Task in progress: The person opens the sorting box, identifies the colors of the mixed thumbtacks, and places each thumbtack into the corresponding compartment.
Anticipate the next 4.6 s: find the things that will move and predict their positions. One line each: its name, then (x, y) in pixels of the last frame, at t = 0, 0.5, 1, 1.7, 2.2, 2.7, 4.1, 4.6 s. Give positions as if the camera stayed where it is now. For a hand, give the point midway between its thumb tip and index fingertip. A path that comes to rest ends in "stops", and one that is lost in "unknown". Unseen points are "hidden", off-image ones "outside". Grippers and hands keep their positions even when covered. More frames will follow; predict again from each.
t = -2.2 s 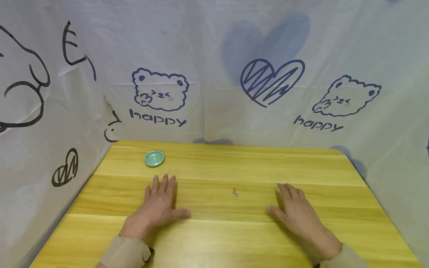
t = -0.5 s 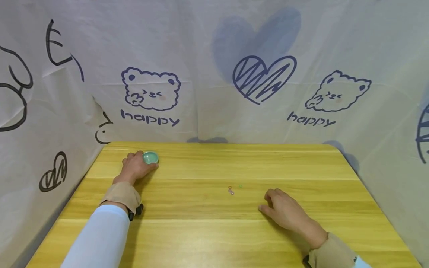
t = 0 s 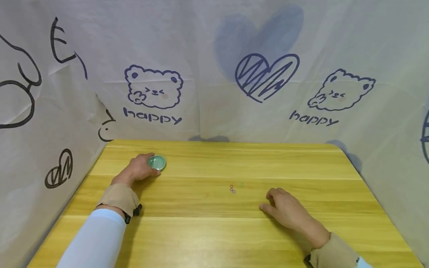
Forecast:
round green sorting box with clear lid: (157, 163) (163, 171) (168, 176) (175, 183) (187, 193) (209, 208) (223, 214) (223, 214)
left hand: (158, 161) (165, 169) (171, 174) (179, 180) (189, 191) (208, 203) (218, 211) (219, 210)

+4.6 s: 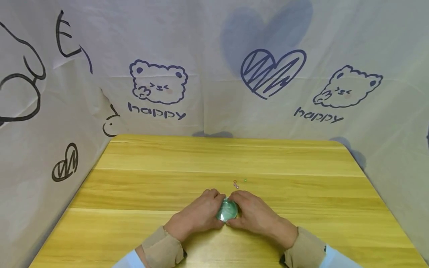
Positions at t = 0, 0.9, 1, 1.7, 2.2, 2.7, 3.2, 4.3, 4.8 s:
left hand: (223, 206) (223, 207) (223, 207) (223, 207) (221, 208) (221, 206) (220, 199) (218, 195) (217, 194)
right hand: (226, 209) (226, 210) (226, 210) (225, 209) (226, 207) (228, 194) (231, 188) (249, 175) (245, 174)

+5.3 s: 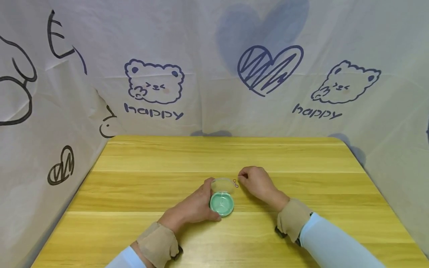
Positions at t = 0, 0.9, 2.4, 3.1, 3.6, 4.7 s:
red thumbtack: (235, 181) hidden hidden (249, 177) (250, 175) (256, 174)
right hand: (236, 176) (232, 178) (239, 174) (246, 178) (247, 174) (253, 174)

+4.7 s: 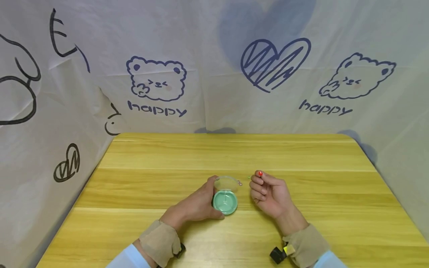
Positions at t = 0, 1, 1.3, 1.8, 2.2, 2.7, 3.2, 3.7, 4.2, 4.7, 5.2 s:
red thumbtack: (259, 173) (259, 174) (260, 174) (259, 174) (259, 175) (249, 177) (227, 190) hidden hidden hidden (220, 200)
right hand: (257, 173) (257, 173) (257, 173) (257, 173) (256, 174) (248, 177) (225, 188) (220, 194) (220, 194) (221, 195) (238, 167)

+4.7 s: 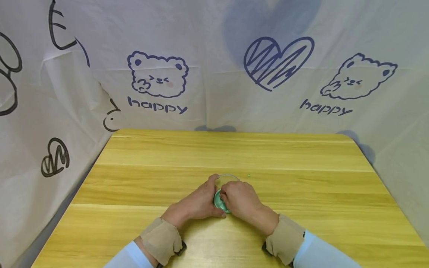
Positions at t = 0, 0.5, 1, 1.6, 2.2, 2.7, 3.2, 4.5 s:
purple thumbtack: (241, 182) (241, 182) (241, 182) (240, 182) hidden hidden hidden (241, 172)
right hand: (221, 193) (239, 165) (243, 173) (238, 178) (238, 178) (240, 178) (242, 178) (239, 170)

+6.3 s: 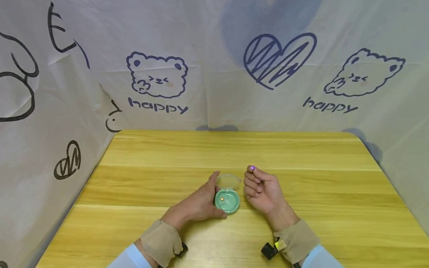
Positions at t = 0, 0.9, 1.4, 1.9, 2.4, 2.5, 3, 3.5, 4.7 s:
purple thumbtack: (252, 168) (253, 169) (253, 169) (252, 169) (234, 177) (230, 180) (228, 192) hidden (230, 198)
right hand: (250, 168) (250, 168) (250, 168) (249, 168) (233, 175) (230, 178) (226, 189) (230, 192) (243, 177)

